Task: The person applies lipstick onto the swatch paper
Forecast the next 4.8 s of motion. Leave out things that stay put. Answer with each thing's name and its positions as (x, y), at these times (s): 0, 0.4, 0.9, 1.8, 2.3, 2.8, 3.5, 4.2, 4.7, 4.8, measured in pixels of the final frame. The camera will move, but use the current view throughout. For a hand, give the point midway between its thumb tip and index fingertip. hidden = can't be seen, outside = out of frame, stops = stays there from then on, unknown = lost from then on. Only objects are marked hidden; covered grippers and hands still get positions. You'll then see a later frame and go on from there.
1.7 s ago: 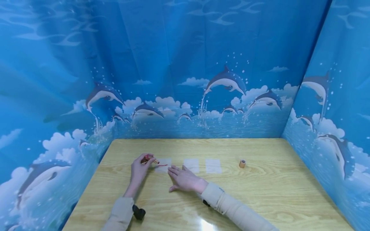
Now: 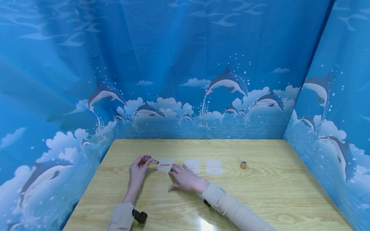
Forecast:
red lipstick tube: (149, 160) (149, 160) (149, 160) (153, 158) (155, 158) (160, 156) (170, 153) (184, 152) (191, 154) (192, 156)
left hand: (150, 157) (150, 157) (151, 157) (154, 156) (157, 155) (162, 153) (173, 151) (187, 150) (193, 152) (194, 154)
right hand: (168, 181) (168, 180) (172, 178) (190, 175) (197, 178) unknown

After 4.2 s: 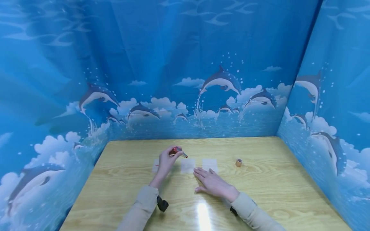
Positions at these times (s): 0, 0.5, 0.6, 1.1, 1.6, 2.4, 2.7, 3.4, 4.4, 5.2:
red lipstick tube: (179, 152) (186, 154) (187, 155) (188, 158) (189, 158) (190, 158) (190, 159) (187, 159) (183, 159) (180, 159)
left hand: (182, 150) (189, 152) (189, 154) (191, 156) (192, 157) (193, 158) (192, 159) (191, 159) (186, 159) (184, 159)

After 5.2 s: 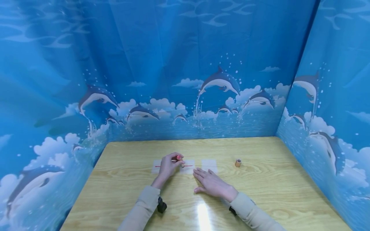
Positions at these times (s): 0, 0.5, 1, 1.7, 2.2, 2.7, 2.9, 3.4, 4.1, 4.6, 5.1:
red lipstick tube: (180, 159) (179, 159) (177, 158) (169, 159) (167, 161) (167, 161) (168, 161) (169, 161) (176, 158) (183, 156) (192, 155)
left hand: (183, 160) (182, 160) (180, 157) (171, 156) (167, 158) (168, 158) (169, 158) (170, 157) (177, 155) (184, 153) (194, 154)

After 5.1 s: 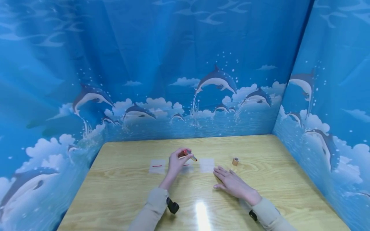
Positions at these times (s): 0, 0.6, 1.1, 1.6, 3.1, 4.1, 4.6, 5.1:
red lipstick tube: (189, 155) (199, 155) (204, 155) (208, 157) (210, 158) (208, 158) (206, 158) (204, 158)
left hand: (192, 153) (202, 153) (208, 155) (212, 157) (214, 159) (211, 159) (209, 159) (208, 159)

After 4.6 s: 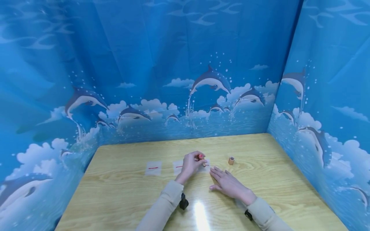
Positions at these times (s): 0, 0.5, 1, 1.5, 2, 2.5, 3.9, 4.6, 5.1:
red lipstick tube: (202, 158) (200, 158) (198, 158) (197, 159) (196, 159) (195, 157) (178, 153) (181, 155) (184, 155)
left hand: (205, 159) (204, 159) (202, 159) (201, 159) (200, 160) (199, 158) (180, 151) stops

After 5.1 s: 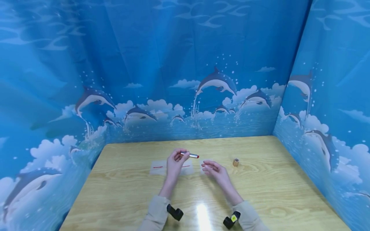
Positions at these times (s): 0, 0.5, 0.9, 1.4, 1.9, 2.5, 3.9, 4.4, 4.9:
red lipstick tube: (189, 155) (192, 155) (194, 157) (196, 159) (196, 160) (195, 162) stops
left hand: (187, 152) (190, 153) (192, 156) (193, 158) (194, 164) (194, 167) stops
right hand: (204, 164) (199, 163) (198, 161) (199, 159) (197, 159) (195, 161) stops

